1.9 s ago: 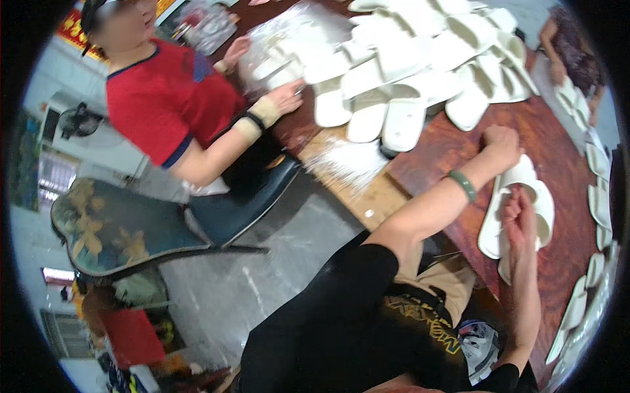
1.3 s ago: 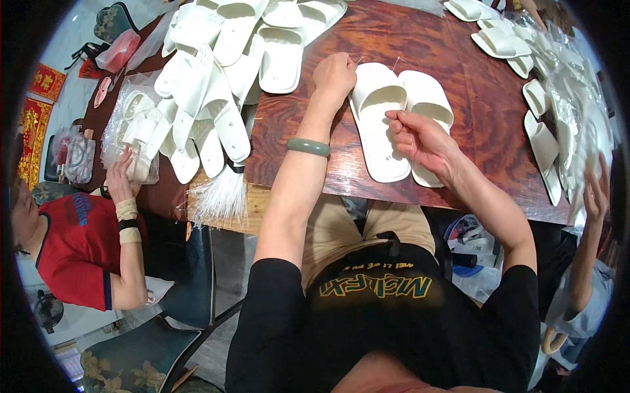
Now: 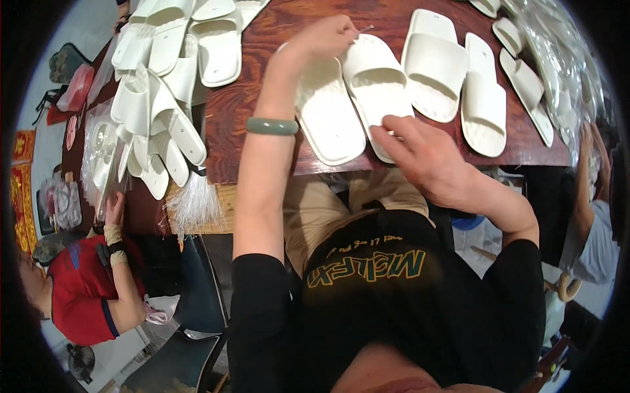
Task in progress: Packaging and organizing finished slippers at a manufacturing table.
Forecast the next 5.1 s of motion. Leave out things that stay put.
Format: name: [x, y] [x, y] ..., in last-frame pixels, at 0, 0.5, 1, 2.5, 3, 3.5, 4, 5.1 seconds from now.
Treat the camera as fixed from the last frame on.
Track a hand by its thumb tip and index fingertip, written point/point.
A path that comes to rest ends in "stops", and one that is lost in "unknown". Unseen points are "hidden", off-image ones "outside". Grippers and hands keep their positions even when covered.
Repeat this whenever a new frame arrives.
white slipper, size 40: [379, 93] [379, 93] [376, 91] [364, 88] stops
thin plastic tag string: [362, 30] [353, 14] [353, 20] hidden [297, 7] outside [293, 1] [297, 6]
left hand: [354, 33]/[352, 37] [350, 21]/[349, 27] [353, 25]/[354, 37] [277, 9]/[290, 13] [301, 33]/[285, 11] [309, 23]/[299, 12] [283, 9]/[286, 9] [287, 7]/[292, 6]
right hand: [396, 156]/[383, 133] [381, 119]/[363, 106] [390, 95]/[379, 83] [324, 15]/[315, 17] [294, 29]/[294, 28] [311, 7]/[309, 9] [311, 3]/[304, 2] [308, 11]/[307, 10]

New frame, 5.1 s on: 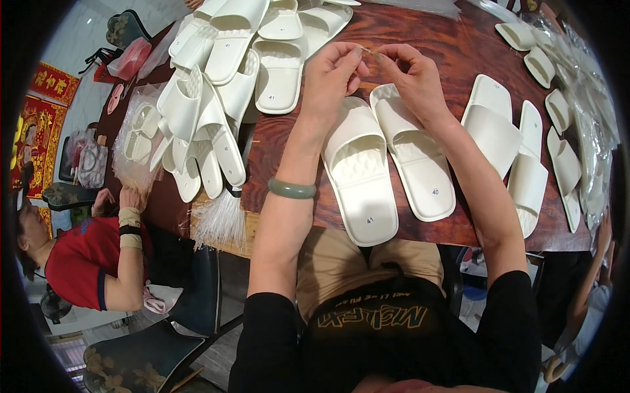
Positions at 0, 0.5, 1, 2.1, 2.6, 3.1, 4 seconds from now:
thin plastic tag string: [368, 51] [371, 53] [370, 52] [375, 58] [375, 59] [372, 64] [372, 83]
left hand: [358, 50]/[362, 49] [364, 52]/[368, 51] [357, 52]/[364, 51] [370, 56]/[373, 59] [368, 57]/[371, 61] [365, 58]/[369, 61] [378, 254]/[357, 230]
right hand: [378, 58]/[377, 56] [383, 57]/[380, 54] [380, 59]/[378, 56] [383, 59]/[380, 58] [381, 62]/[378, 63] [379, 65]/[376, 68] [404, 36]/[394, 36]

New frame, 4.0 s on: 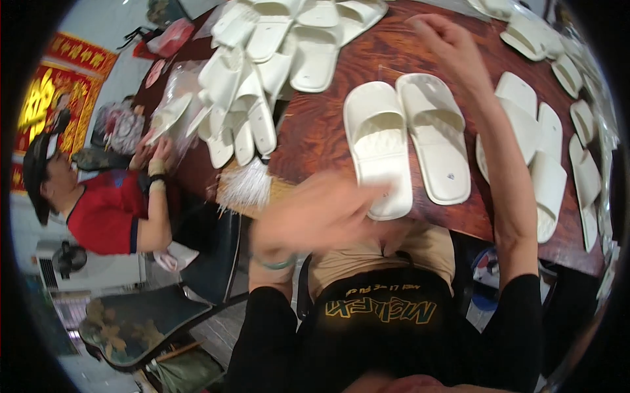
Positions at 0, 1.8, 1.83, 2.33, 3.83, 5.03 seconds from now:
white slipper, size 40: [434, 136] [434, 136] [434, 136] [434, 136] [525, 108] [518, 120]
white slipper: [514, 120] [514, 120] [514, 120] [486, 142] [368, 143] [381, 138]
white slipper: [547, 172] [546, 178] [545, 177] [507, 202] [449, 135] [449, 135]
left hand: [380, 221]/[364, 199] [378, 111]/[375, 102] [399, 123]/[395, 117] [428, 282]/[427, 282] [426, 135]/[413, 97] [370, 59]/[370, 67]
right hand: [420, 28]/[414, 28] [540, 180]/[558, 150] [546, 176]/[566, 145] [509, 163]/[507, 149] [503, 54]/[505, 49] [409, 212]/[397, 218]

